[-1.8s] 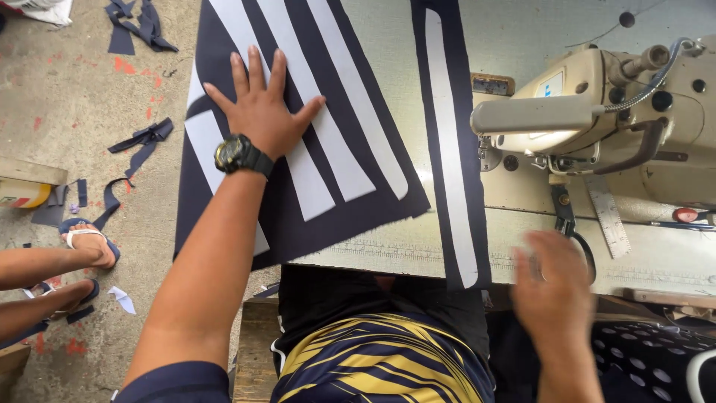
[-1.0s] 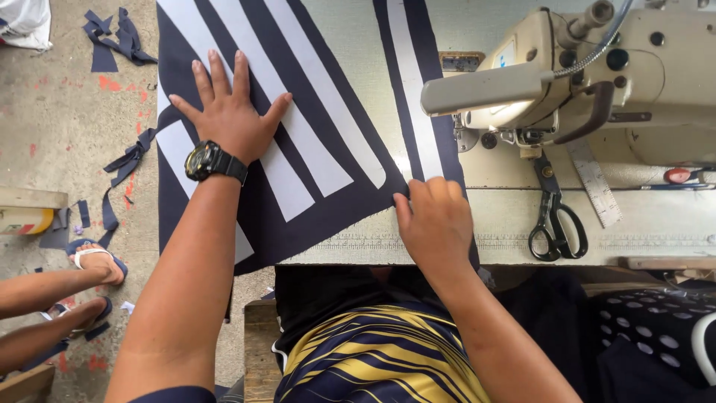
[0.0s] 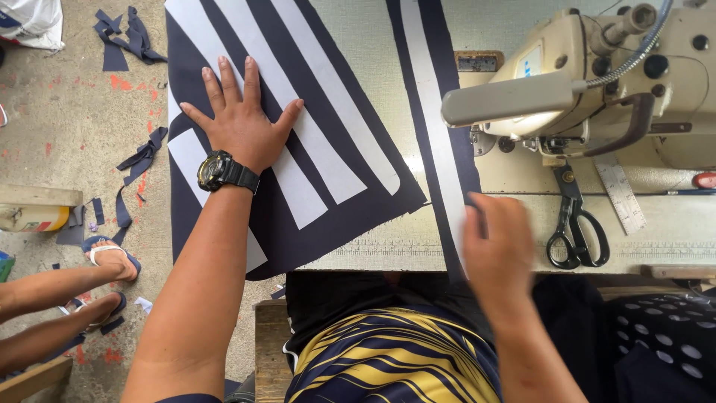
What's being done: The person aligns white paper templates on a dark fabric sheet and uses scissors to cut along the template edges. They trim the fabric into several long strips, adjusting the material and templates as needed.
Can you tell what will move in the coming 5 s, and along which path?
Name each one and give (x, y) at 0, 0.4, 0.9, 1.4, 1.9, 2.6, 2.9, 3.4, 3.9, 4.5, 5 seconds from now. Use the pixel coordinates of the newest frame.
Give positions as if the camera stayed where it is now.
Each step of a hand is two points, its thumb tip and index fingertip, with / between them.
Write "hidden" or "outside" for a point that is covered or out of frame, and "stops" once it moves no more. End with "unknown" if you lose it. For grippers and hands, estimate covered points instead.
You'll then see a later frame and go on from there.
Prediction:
black-handled scissors: (572, 213) (567, 208) (574, 223) (439, 299) (431, 288) (586, 214) stops
large dark fabric sheet with white templates: (282, 137) (282, 137) (282, 137) (282, 137) (282, 137) (286, 167) (288, 171) (287, 171) (280, 162) (273, 160) (276, 157)
left hand: (300, 102)/(250, 59) (294, 106)/(246, 61) (296, 108)/(247, 62) (299, 107)/(251, 64) (299, 108)/(251, 64) (313, 137)/(265, 87) (319, 142)/(273, 94) (319, 144)/(269, 96) (270, 137)/(228, 104) (227, 156)/(176, 126) (230, 161)/(182, 130)
right hand: (472, 210)/(479, 199) (580, 245)/(593, 214) (561, 266)/(584, 226) (463, 369)/(458, 313) (448, 354)/(447, 299) (568, 262)/(591, 227) (413, 217)/(427, 205) (396, 178)/(401, 169) (389, 178)/(402, 193) (390, 178)/(397, 191) (388, 162)/(382, 169)

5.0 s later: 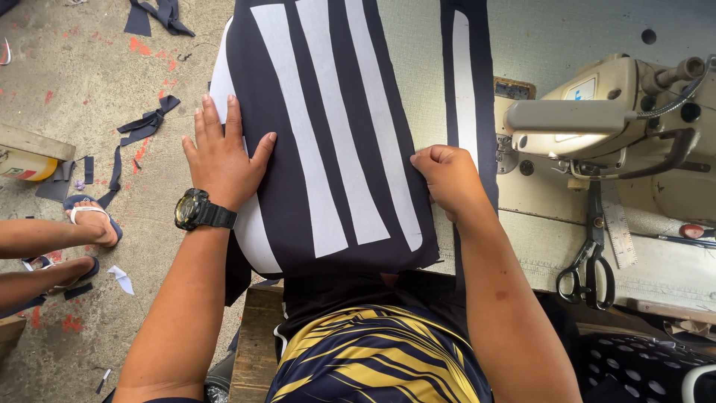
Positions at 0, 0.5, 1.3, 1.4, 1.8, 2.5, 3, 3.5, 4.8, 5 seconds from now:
left hand: (272, 135)/(231, 96) (271, 136)/(231, 96) (285, 142)/(248, 98) (290, 154)/(267, 104) (309, 147)/(280, 102) (342, 158)/(315, 101) (342, 154)/(315, 98) (341, 154)/(315, 96) (346, 167)/(324, 107) (347, 169)/(325, 109)
right hand: (420, 163)/(413, 169) (415, 165)/(414, 170) (431, 165)/(427, 169) (432, 163)/(434, 170) (432, 164)/(433, 170) (424, 162)/(421, 163) (427, 161)/(423, 164) (426, 148)/(431, 162) (407, 92)/(413, 97) (404, 65)/(408, 68)

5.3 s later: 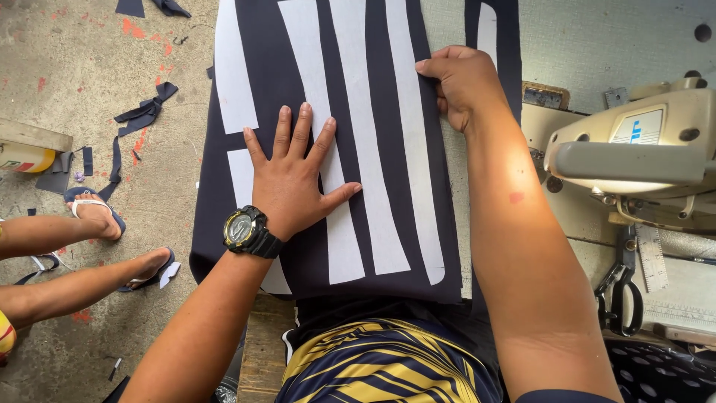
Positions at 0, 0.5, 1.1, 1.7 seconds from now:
left hand: (358, 187)/(333, 119) (373, 141)/(352, 75) stops
right hand: (418, 67)/(430, 61) (420, 55)/(428, 54) (417, 27)/(427, 28) (440, 189)/(453, 170)

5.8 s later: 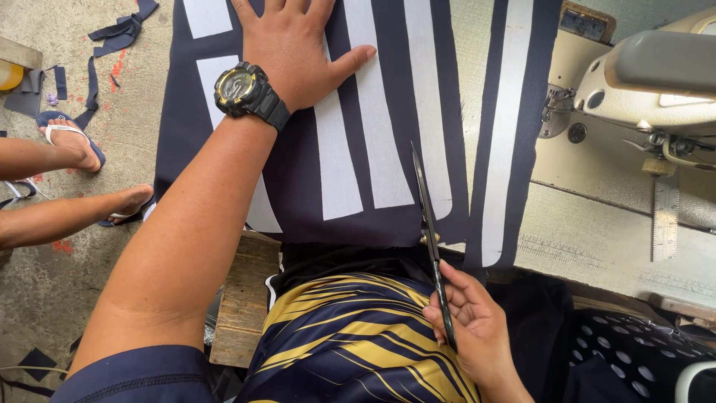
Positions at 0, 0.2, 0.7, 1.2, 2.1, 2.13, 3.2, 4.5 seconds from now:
black-handled scissors: (431, 241) (427, 230) (424, 224) (420, 217) (414, 180) (415, 182) (408, 126) (399, 42)
large dark fabric sheet with white templates: (319, 95) (317, 103) (318, 112) (320, 119) (319, 115) (318, 115) (317, 110) (307, 103)
left hand: (371, 46)/outside (373, 57)/outside (375, 83)/outside (378, 105)/(347, 22) (382, 122)/(351, 39) stops
right hand: (425, 311)/(440, 263) (419, 301)/(435, 253) (416, 294)/(430, 247) (409, 283)/(427, 239) (402, 245)/(419, 203) (403, 246)/(419, 204) (395, 184)/(414, 147) (381, 95)/(404, 62)

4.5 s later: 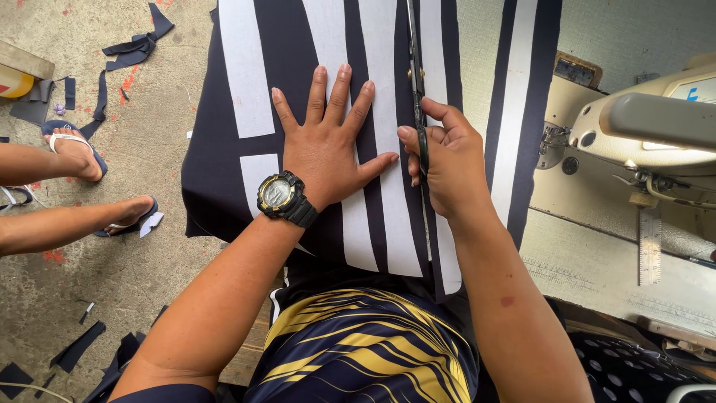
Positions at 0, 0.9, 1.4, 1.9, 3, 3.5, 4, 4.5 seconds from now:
black-handled scissors: (417, 84) (414, 36) (409, 17) (584, 277) (607, 255) stops
large dark fabric sheet with white templates: (330, 132) (318, 136) (307, 129) (304, 107) (306, 92) stops
left hand: (396, 155)/(372, 80) (395, 156)/(372, 81) (389, 150)/(366, 75) (374, 107)/(356, 30) stops
right hand: (401, 130)/(419, 100) (398, 75)/(415, 51) (387, 63)/(407, 36) (547, 327)/(589, 302) unknown

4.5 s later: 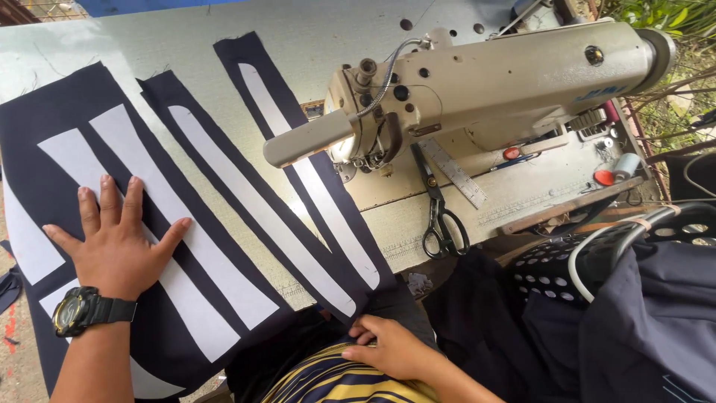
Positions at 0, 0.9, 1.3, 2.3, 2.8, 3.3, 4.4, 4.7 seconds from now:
dark fabric strip with white template: (260, 213) (254, 214) (244, 216) (297, 207) (301, 184) (325, 119) (333, 192) (334, 197)
right hand: (345, 353)/(350, 336) (349, 311)/(335, 313) (333, 288)/(334, 296) (397, 283)/(412, 277) (208, 114)/(207, 107) (254, 39)/(255, 45) (404, 285)/(408, 269) (402, 272)/(370, 275)

